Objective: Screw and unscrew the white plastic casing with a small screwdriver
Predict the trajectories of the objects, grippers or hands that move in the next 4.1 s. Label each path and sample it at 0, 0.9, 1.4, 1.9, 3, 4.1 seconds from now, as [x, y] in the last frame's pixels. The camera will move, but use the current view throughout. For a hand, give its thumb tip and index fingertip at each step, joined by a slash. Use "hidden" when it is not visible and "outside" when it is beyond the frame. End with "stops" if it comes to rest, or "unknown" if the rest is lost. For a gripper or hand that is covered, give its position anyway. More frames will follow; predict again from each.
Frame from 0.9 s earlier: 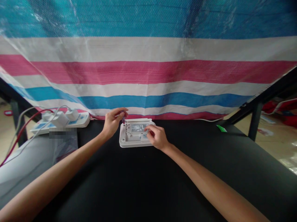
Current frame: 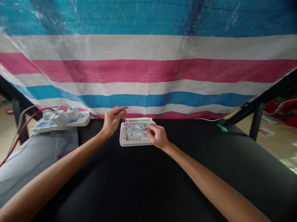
small purple-handled screwdriver: [124, 117] [125, 118] [126, 116] [124, 117] [124, 116] [145, 116]
left hand: [125, 111]/[128, 109] [127, 117]/[128, 117] [129, 117]/[129, 110] [129, 117]/[130, 110] [126, 116]/[128, 110] [131, 115]/[130, 99]
right hand: [149, 132]/[145, 132] [149, 132]/[145, 132] [149, 132]/[145, 132] [149, 132]/[144, 132] [149, 132]/[144, 132] [142, 124]/[143, 126]

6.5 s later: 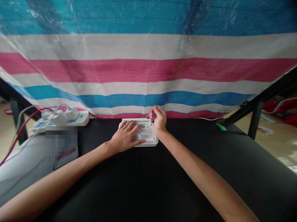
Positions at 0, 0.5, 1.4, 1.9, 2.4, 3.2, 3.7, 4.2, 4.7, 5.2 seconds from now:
left hand: [144, 141]/[141, 127] [144, 141]/[141, 127] [144, 141]/[141, 127] [144, 141]/[141, 127] [144, 141]/[141, 127] [147, 143]/[153, 137] unknown

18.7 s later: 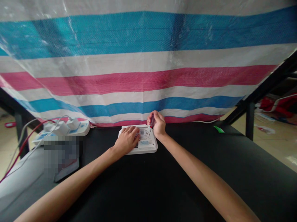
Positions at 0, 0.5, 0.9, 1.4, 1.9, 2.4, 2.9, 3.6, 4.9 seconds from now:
right hand: [154, 110]/[152, 117] [153, 110]/[153, 115] [153, 111]/[153, 115] [154, 112]/[153, 117] [158, 112]/[154, 120] [164, 107]/[157, 117] [154, 112]/[154, 117] [151, 111]/[151, 117] [155, 111]/[152, 118]

